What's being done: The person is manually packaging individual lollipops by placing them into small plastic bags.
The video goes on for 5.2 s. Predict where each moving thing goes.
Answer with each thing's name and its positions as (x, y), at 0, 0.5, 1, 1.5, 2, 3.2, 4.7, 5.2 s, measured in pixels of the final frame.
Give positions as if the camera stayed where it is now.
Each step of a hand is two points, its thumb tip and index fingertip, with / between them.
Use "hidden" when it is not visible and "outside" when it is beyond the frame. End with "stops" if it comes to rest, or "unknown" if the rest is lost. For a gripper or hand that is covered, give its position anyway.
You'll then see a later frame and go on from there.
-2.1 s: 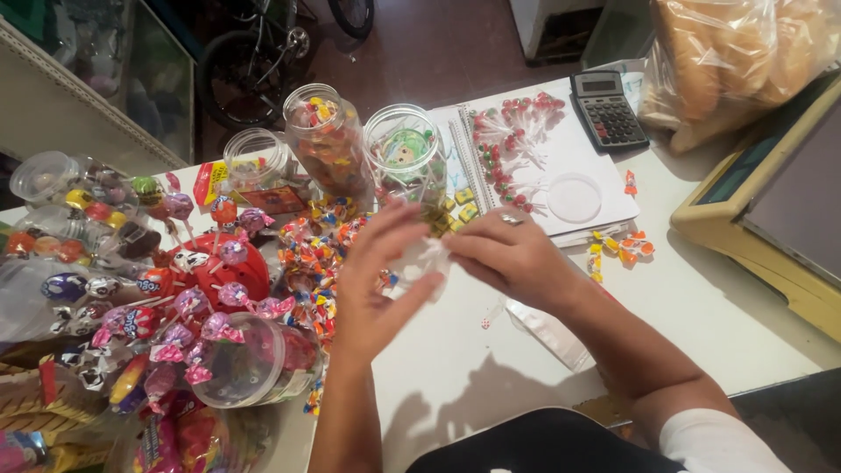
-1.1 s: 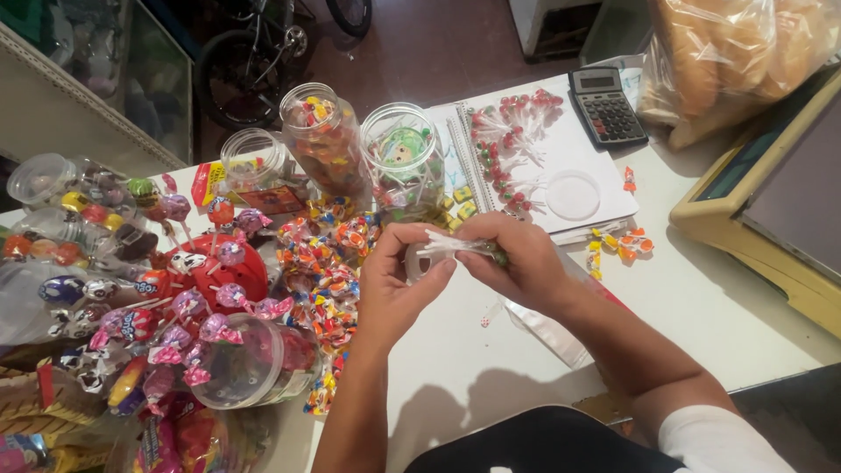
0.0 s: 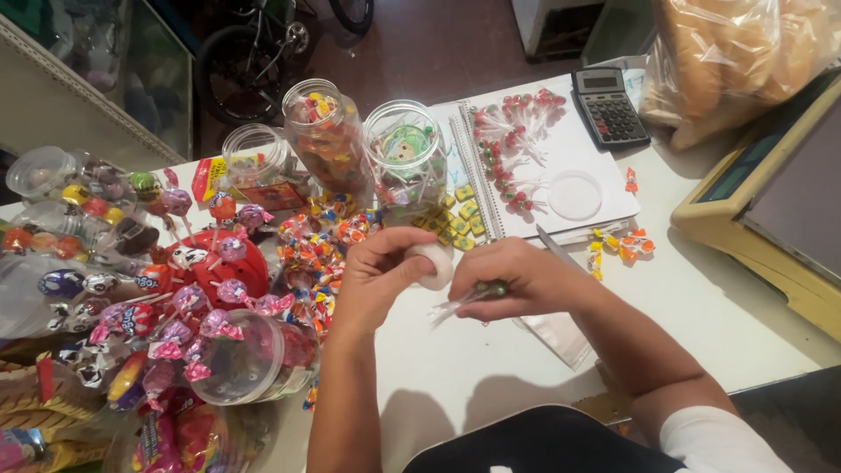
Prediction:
bunch of small lollipops with white sticks: (470, 297) (445, 257) (458, 243) (459, 241) (463, 248) (476, 272) hidden hidden
roll of clear tape: (431, 265) (435, 273) (445, 275) (435, 269) (420, 265) (418, 274) hidden hidden
left hand: (427, 262)/(426, 235) (444, 295)/(457, 303) (420, 253)/(446, 228) (457, 277)/(452, 252) (442, 257)/(440, 240) (449, 292)/(425, 250) unknown
right hand: (458, 314)/(452, 304) (452, 277)/(441, 247) (461, 251)/(464, 238) (463, 243)/(467, 236) (447, 257)/(451, 217) (468, 256)/(455, 253) (541, 435)/(538, 439) unknown

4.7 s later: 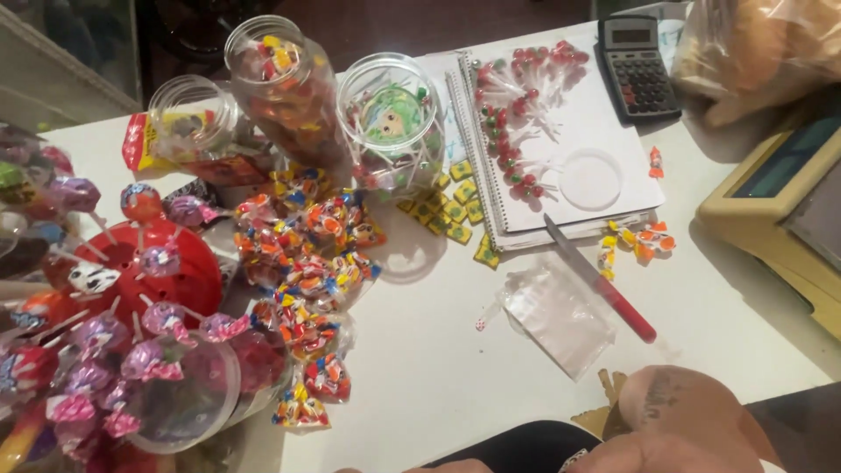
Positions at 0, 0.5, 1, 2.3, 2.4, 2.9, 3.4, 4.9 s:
bunch of small lollipops with white sticks: hidden hidden hidden (489, 313) (490, 314) (479, 351) (482, 343) (471, 297)

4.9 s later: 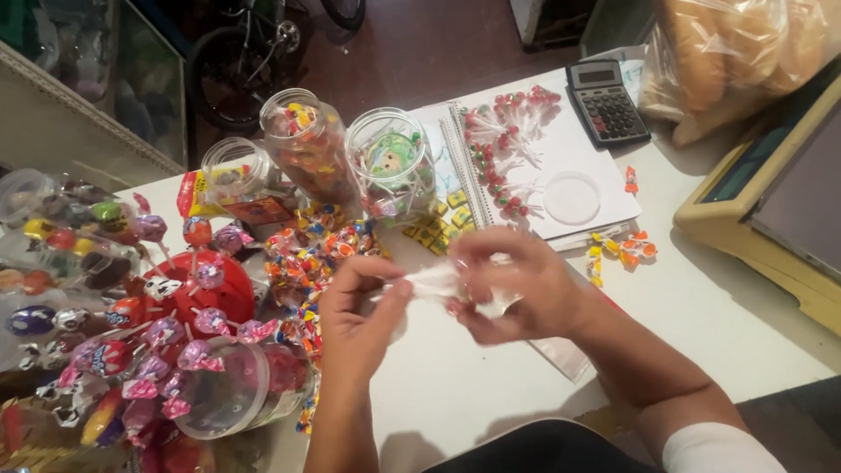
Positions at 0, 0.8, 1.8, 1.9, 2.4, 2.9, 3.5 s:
bunch of small lollipops with white sticks: (447, 285) (468, 277) (583, 114) (583, 114) (541, 122) (548, 141) (548, 141)
roll of clear tape: hidden hidden (424, 280) (418, 284) (445, 297) (475, 334) hidden
small clear plastic bags: (565, 353) (565, 353) (565, 353) (565, 353) (565, 353) (535, 331) hidden
left hand: (408, 283)/(399, 273) (464, 287)/(464, 277) (446, 278)/(433, 244) (437, 275)/(437, 252) (467, 289)/(465, 268) (485, 337)/(482, 325) (483, 350)/(479, 331)
right hand: (457, 307)/(456, 291) (478, 263)/(476, 266) (570, 121)/(587, 86) (577, 120)/(587, 109) (548, 129)/(540, 120) (531, 325)/(512, 284) (541, 343)/(518, 310)

